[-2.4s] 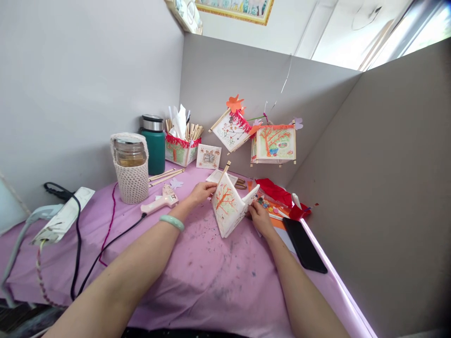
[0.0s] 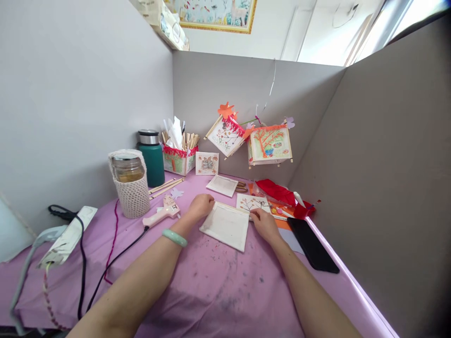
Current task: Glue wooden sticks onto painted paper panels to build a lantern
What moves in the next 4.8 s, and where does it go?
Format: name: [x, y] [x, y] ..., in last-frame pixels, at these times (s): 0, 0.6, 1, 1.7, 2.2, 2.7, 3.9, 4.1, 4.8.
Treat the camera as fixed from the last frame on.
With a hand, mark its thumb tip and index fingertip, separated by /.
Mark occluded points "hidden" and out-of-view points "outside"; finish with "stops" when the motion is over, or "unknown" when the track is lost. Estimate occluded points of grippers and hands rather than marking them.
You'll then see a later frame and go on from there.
pair of wooden sticks: [164, 185] [178, 180] [191, 193] [227, 229] [229, 224] [232, 210] [231, 208] [229, 222] [227, 241]
left hand: [213, 202]/[214, 204] [179, 186]/[175, 186] unknown
right hand: [252, 214]/[249, 213] [251, 214]/[248, 213] [253, 213]/[250, 212] [250, 218]/[252, 231] [249, 216]/[251, 225] [248, 218]/[249, 222] [256, 212]/[260, 217] [254, 233]/[256, 234] [244, 234]/[251, 242]

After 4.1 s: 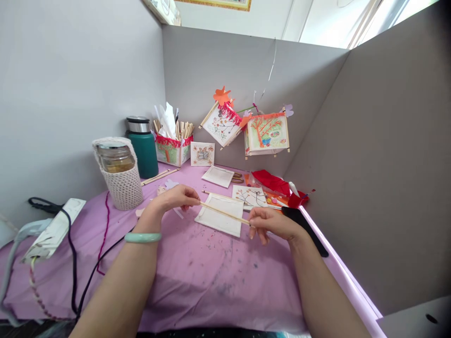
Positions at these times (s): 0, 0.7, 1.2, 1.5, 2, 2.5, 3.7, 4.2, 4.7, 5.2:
joined painted paper panels: [221, 214] [222, 214] [225, 207] [230, 207] stops
pair of wooden sticks: [224, 212] [223, 231] [223, 231] [223, 231] [227, 226] [217, 224] [230, 228] [226, 225] stops
pink hot glue gun: [156, 198] [156, 198] [156, 198] [156, 198] [156, 198] [156, 198] [219, 218] [219, 209] [210, 203] [198, 202]
clear plastic wrapper strip: hidden hidden hidden hidden hidden hidden [235, 215] [234, 205] [242, 214] [261, 185]
left hand: [200, 204]/[199, 205] [194, 223]/[196, 218] [200, 219]/[202, 218] [204, 216]/[205, 217] [204, 220]/[205, 220] [187, 203]/[189, 201] [215, 222]/[215, 230] [218, 215]/[217, 226] [212, 209]/[209, 218] [206, 214]/[196, 224]
right hand: [250, 222]/[252, 223] [239, 224]/[246, 231] [244, 218]/[245, 221] [249, 212]/[252, 217] [248, 230]/[248, 231] [247, 232]/[247, 234] [238, 233]/[236, 232] [244, 213]/[243, 217] [261, 194]/[261, 200] [272, 192]/[272, 192]

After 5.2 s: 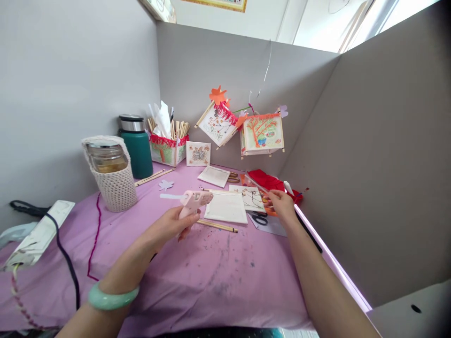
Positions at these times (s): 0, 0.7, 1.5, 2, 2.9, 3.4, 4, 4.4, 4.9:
pair of wooden sticks: [216, 225] [216, 225] [216, 225] [216, 225] [211, 200] [208, 205] [207, 206] [212, 206] [216, 200]
pink hot glue gun: [194, 203] [221, 224] [226, 233] [208, 213] [172, 172] [171, 172] [173, 173] [173, 176] [160, 199]
left hand: [202, 215]/[193, 225] [224, 230]/[214, 246] [227, 244]/[224, 248] unknown
right hand: [267, 192]/[267, 191] [254, 204]/[251, 207] [254, 205]/[250, 208] [239, 217]/[237, 220] [236, 213]/[234, 217] [226, 219]/[222, 224] [223, 220]/[221, 225] [225, 218]/[224, 223] [228, 215]/[226, 222]

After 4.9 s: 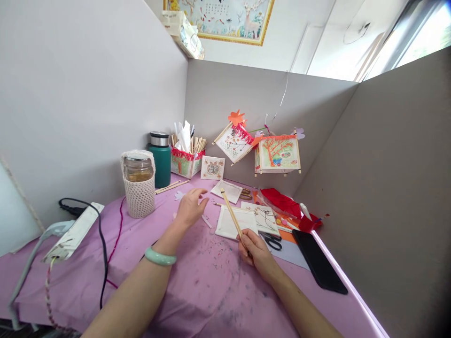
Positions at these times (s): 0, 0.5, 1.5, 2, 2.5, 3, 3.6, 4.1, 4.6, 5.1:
pair of wooden sticks: [234, 219] [230, 223] [230, 222] [229, 223] [234, 219] [232, 222] [230, 226] [232, 224] [237, 230] [238, 230]
left hand: [207, 201]/[206, 195] [216, 199]/[217, 196] [216, 194]/[219, 197] [219, 197]/[224, 200] [222, 198]/[229, 197] [223, 200]/[230, 197] [222, 198]/[231, 196] [223, 198]/[232, 200] [223, 198]/[223, 209] [203, 189]/[204, 187]
right hand: [242, 234]/[239, 241] [239, 237]/[237, 245] [237, 239]/[236, 245] [236, 242]/[234, 246] [243, 237]/[237, 232] [238, 240]/[235, 235] [232, 244]/[230, 241] [235, 242]/[236, 245] [240, 237]/[233, 245] [243, 234]/[232, 244]

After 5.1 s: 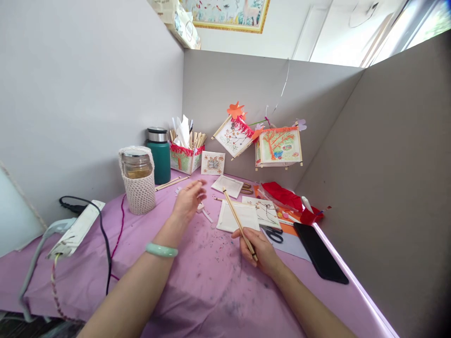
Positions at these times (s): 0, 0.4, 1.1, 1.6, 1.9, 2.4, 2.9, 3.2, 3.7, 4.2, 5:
pair of wooden sticks: [239, 223] [238, 229] [217, 229] [200, 243] [212, 245] [219, 245] [234, 246] [239, 246] [239, 246] [239, 246] [231, 245]
pink hot glue gun: [195, 206] [195, 206] [195, 206] [195, 206] [195, 206] [195, 206] [195, 206] [194, 204] [199, 190] [235, 233] [196, 211]
left hand: [202, 184]/[204, 182] [222, 192]/[231, 192] [245, 230]/[244, 237] [245, 255]/[248, 250] [243, 250]/[243, 249] [244, 249]/[243, 247] [242, 240]/[241, 236] [193, 211]/[188, 205] [194, 200]/[194, 189] [236, 249]/[224, 256] [197, 225]/[197, 225]
right hand: [244, 228]/[233, 237] [241, 230]/[230, 240] [260, 218]/[249, 226] [254, 222]/[246, 229] [256, 221]/[248, 228] [258, 219]/[249, 227] [271, 214]/[261, 223] [269, 215]/[259, 224] [270, 215]/[260, 224] [270, 214]/[262, 224] [245, 255]/[245, 250]

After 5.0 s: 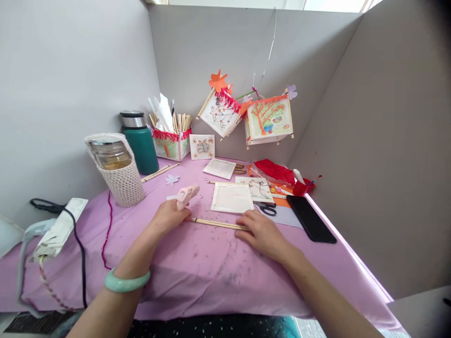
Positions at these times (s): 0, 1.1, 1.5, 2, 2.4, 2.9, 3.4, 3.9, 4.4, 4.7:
pair of wooden sticks: [218, 223] [242, 192] [236, 195] [238, 193] [238, 191] [275, 175] [271, 176] stops
pink hot glue gun: [185, 196] [168, 203] stops
left hand: [190, 210]/[190, 209] [215, 199]/[214, 194] [247, 189]/[247, 195] [247, 189]/[251, 191] [246, 187]/[249, 191] [251, 206]/[250, 213] [246, 204]/[249, 209] [246, 202]/[250, 209] [246, 201]/[247, 208] [245, 196]/[248, 206]
right hand: [239, 231]/[239, 227] [237, 202]/[233, 206] [233, 207]/[229, 212] [235, 214]/[232, 221] [232, 213]/[233, 220] [252, 192]/[249, 196] [249, 194]/[244, 197] stops

